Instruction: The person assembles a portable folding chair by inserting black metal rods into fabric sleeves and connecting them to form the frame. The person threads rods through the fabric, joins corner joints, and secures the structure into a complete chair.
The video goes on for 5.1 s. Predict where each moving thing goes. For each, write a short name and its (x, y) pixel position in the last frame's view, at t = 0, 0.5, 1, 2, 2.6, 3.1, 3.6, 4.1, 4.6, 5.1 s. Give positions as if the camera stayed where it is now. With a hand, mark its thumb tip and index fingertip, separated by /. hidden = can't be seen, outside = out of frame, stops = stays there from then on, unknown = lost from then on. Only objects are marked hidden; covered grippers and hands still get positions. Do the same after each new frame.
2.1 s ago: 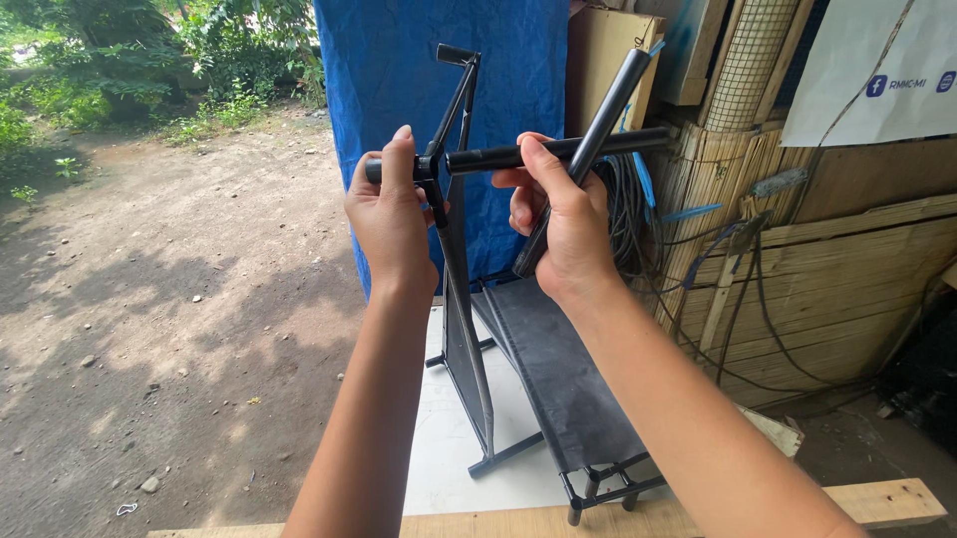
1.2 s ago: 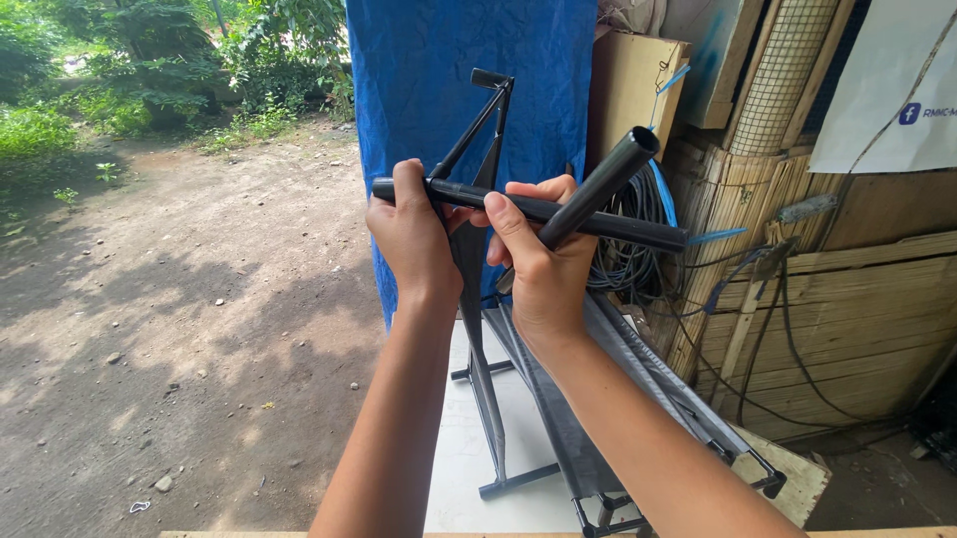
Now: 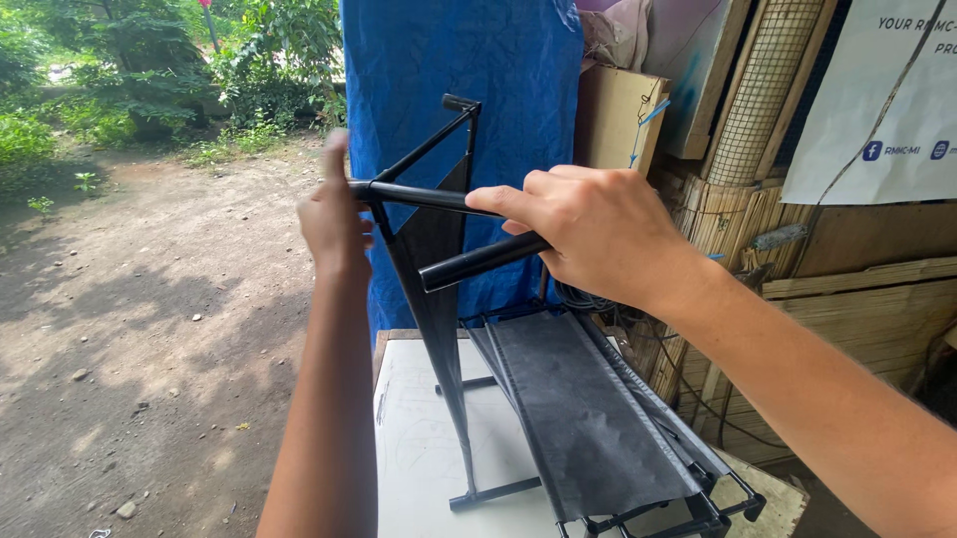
fabric panel with black rod frame: (434, 291) (430, 286) (438, 302) (439, 318) (441, 288) (440, 297) (431, 298) (433, 304) (444, 297) (455, 302)
short black tube: (467, 202) (441, 204) (428, 204) (442, 208) (442, 212) (442, 215) (410, 204) (285, 210) (284, 164) (245, 199)
short black tube: (516, 251) (483, 267) (469, 229) (467, 283) (475, 206) (519, 177) (593, 142) (596, 144) (587, 143) (570, 145)
left hand: (339, 147)/(362, 198) (340, 148)/(351, 173) (356, 141)/(366, 173) (367, 145)/(378, 175) (365, 147)/(377, 167) (371, 144)/(381, 172) (328, 125)/(334, 151) (248, 98)/(313, 129) (264, 132)/(287, 141) (532, 100)/(512, 100)
right hand: (531, 229)/(478, 198) (521, 235)/(460, 203) (466, 241)/(441, 206) (489, 257)/(466, 217) (463, 233)/(470, 215) (461, 210)/(457, 207) (563, 134)/(545, 158) (561, 155)/(557, 166) (554, 152)/(559, 165) (534, 158)/(540, 171)

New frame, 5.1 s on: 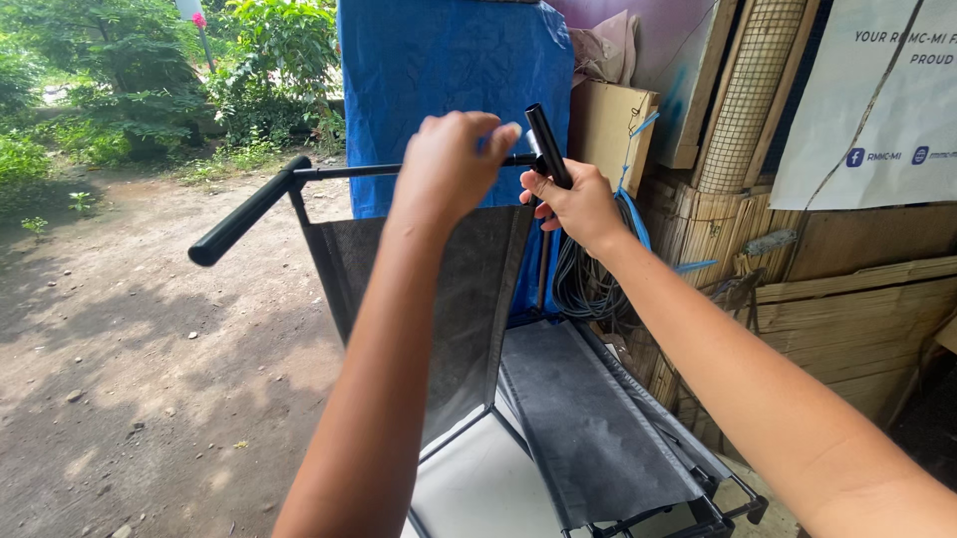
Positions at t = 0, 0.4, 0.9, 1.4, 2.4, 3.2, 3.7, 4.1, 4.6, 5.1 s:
fabric panel with black rod frame: (449, 314) (463, 318) (470, 320) (482, 318) (396, 300) (392, 303) (386, 303) (385, 299) (392, 305) (444, 331)
short black tube: (244, 218) (242, 230) (242, 230) (235, 233) (218, 233) (219, 245) (217, 251) (224, 240) (227, 247) (248, 243)
short black tube: (555, 161) (569, 206) (561, 242) (564, 219) (563, 209) (565, 210) (552, 198) (556, 197) (567, 209) (561, 205)
left hand: (516, 121)/(499, 121) (523, 154)/(515, 169) (526, 149)/(517, 168) (534, 134)/(501, 178) (534, 127)/(533, 152) (525, 129)/(530, 150) (511, 141)/(522, 157) (524, 165)/(523, 173) (531, 154)/(527, 162) (383, 221)/(385, 226)
right hand: (521, 175)/(528, 186) (563, 216)/(578, 217) (588, 227)/(557, 225) (567, 256)/(577, 222) (565, 227)/(569, 207) (582, 205)/(572, 206) (578, 255)/(573, 206) (559, 219)/(569, 214) (569, 218)/(567, 209) (577, 204)/(560, 196)

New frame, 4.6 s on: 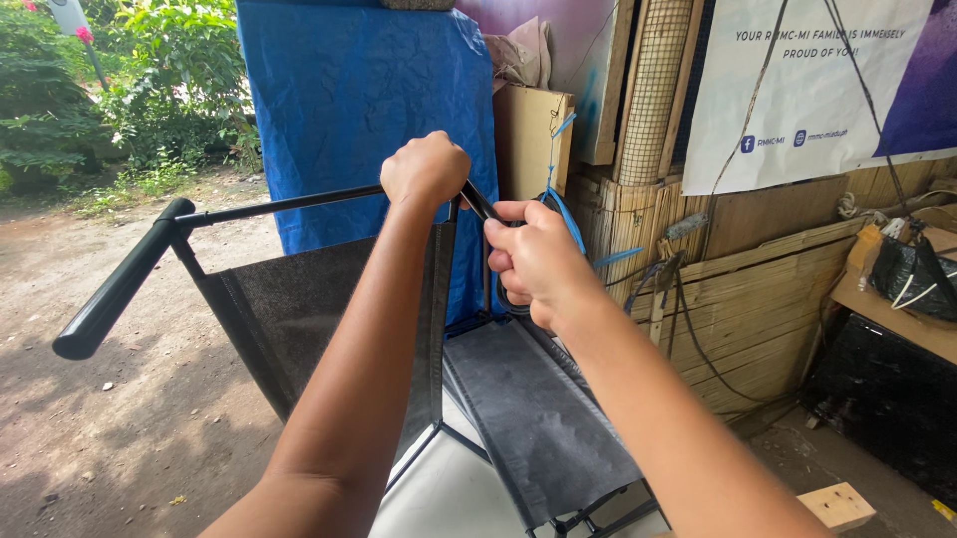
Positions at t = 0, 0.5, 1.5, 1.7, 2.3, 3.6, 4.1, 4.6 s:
fabric panel with black rod frame: (321, 329) (378, 350) (390, 294) (395, 258) (432, 348) (426, 306) (404, 293) (413, 242)
short black tube: (117, 288) (138, 282) (290, 44) (401, 74) (558, 141) (513, 96) (489, 86) hidden
short black tube: (487, 214) (483, 210) (566, 125) (539, 135) (413, 160) hidden hidden hidden
left hand: (451, 161)/(448, 168) (295, 244)/(301, 248) (313, 189)/(318, 201) (346, 190)/(338, 199) (369, 262)/(358, 256) (295, 202)/(331, 257) (264, 191)/(298, 244) (278, 215)/(316, 256)
right hand: (490, 222)/(489, 214) (498, 207)/(481, 201) (572, 200)/(555, 218) (461, 212)/(461, 210) (504, 170)/(506, 190) (537, 149)/(531, 163) (520, 138)/(499, 146) (519, 154)/(504, 150)

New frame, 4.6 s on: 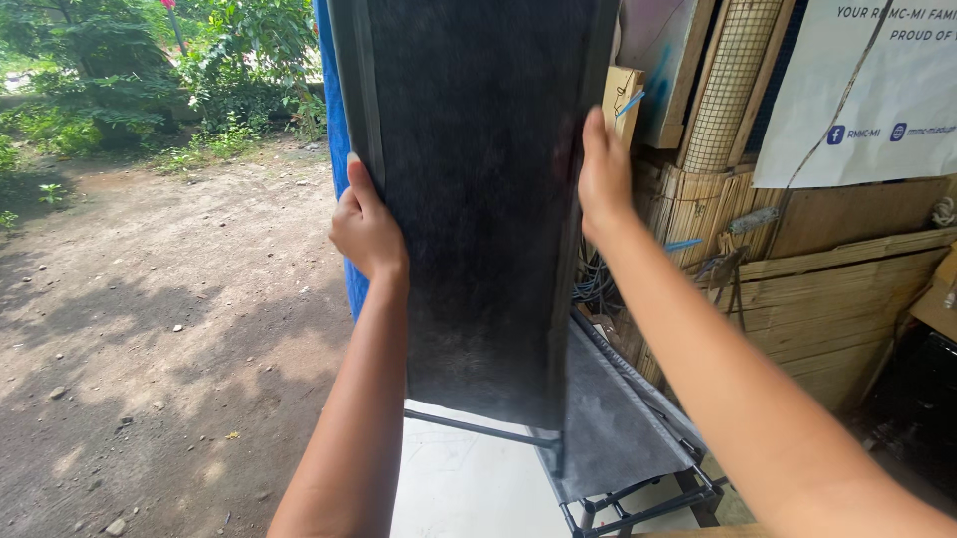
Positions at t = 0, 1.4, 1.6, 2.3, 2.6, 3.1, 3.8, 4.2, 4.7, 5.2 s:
fabric panel with black rod frame: (478, 202) (477, 154) (472, 163) (445, 185) (462, 228) (463, 220) (477, 249) (478, 260) (466, 236) (440, 212)
short black tube: hidden hidden hidden hidden hidden hidden (508, 281) (514, 289) (534, 282) (505, 200)
short black tube: hidden hidden hidden hidden hidden hidden (410, 282) (418, 304) (449, 329) (454, 285)
left hand: (355, 164)/(384, 209) (381, 244)/(407, 291) (382, 257)/(407, 302) (373, 261)/(380, 278) (389, 272)/(375, 247) (361, 209)/(386, 221) (367, 212)/(397, 253) (369, 218)/(397, 261) (349, 211)/(368, 240) (338, 251)/(280, 274)
right hand: (597, 116)/(578, 114) (586, 233)/(586, 259) (582, 235)/(580, 259) (610, 198)/(563, 202) (570, 226)/(558, 244) (588, 201)/(577, 242) (576, 209)/(570, 233) (572, 227)/(566, 247) (584, 155)/(565, 160) (562, 145)/(568, 185)

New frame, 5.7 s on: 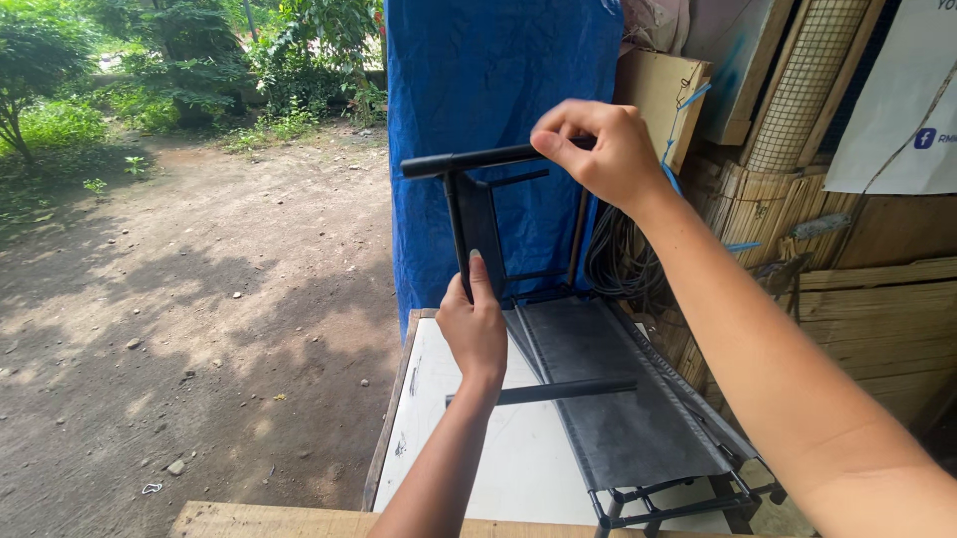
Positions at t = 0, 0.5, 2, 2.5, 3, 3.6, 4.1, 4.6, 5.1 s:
fabric panel with black rod frame: (478, 239) (493, 288) (523, 301) (502, 296) (492, 284) (489, 244) (493, 240) (489, 262) (466, 318)
short black tube: (519, 178) hidden (422, 256) (420, 247) (431, 236) (432, 207) (438, 209) (432, 232) (431, 254)
short black tube: (528, 275) hidden (512, 262) (513, 253) (519, 221) (512, 186) (512, 197) (511, 223) (517, 259)
fabric panel with black rod frame: (606, 386) (606, 386) (606, 386) (606, 386) (606, 386) (606, 386) (606, 386) (603, 331) (602, 307)
left hand: (476, 256)/(495, 297) (503, 292)/(530, 331) (488, 251)/(476, 288) (430, 255)/(414, 289) (395, 265)/(397, 299) (385, 266)/(385, 296) (389, 275)/(385, 304) (381, 296)/(377, 326) (408, 376)/(409, 401)
right hand: (537, 138)/(544, 127) (602, 129)/(570, 158) (539, 172)/(547, 186) (624, 185)/(619, 217) (597, 173)/(589, 207) (587, 370)/(595, 377) (564, 458)/(576, 414) (574, 384)/(581, 379) (649, 324)/(651, 309)

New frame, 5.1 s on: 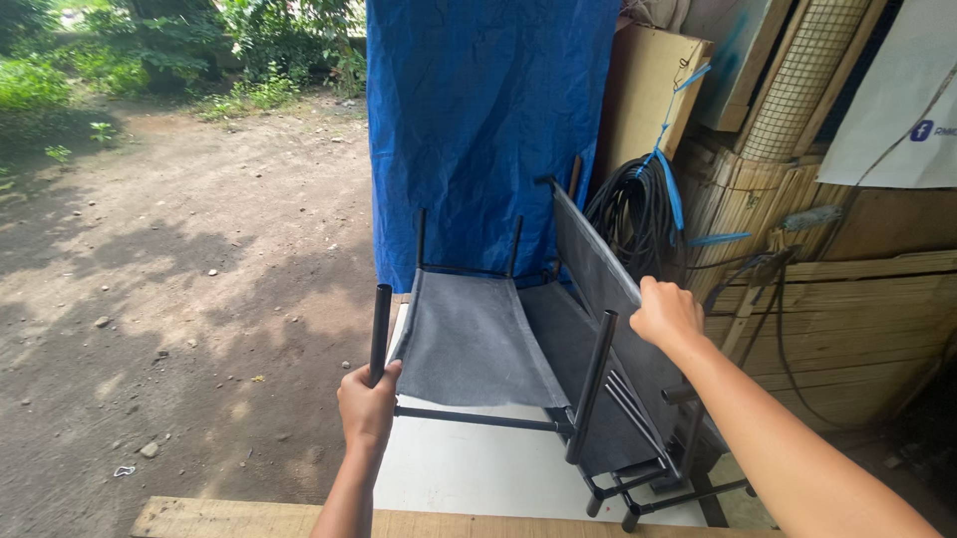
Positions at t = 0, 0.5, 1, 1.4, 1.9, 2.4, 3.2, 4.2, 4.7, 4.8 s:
fabric panel with black rod frame: (470, 338) (486, 384) (510, 407) stops
short black tube: (422, 236) (417, 260) (431, 264) stops
fabric panel with black rod frame: (621, 306) (597, 243) (591, 202) (581, 193) (633, 333) (640, 265) (561, 141) (575, 116) (559, 121) (566, 120)
left hand: (394, 363)/(394, 390) (441, 501)/(419, 460) (390, 420)/(373, 418) (649, 271)/(619, 304) (504, 205)/(533, 264) (504, 207)/(528, 259) (482, 213)/(497, 236) (531, 214)/(555, 260) (501, 197)/(516, 211) (499, 189)/(513, 199)
right hand: (648, 314)/(651, 299) (660, 257)/(662, 239) (645, 226)/(658, 212) (599, 189)/(613, 190) (567, 211)/(571, 252) (532, 283)/(578, 285) (513, 296)/(521, 286) (553, 259)/(576, 268) (534, 270)/(554, 277) (533, 271)/(555, 276)

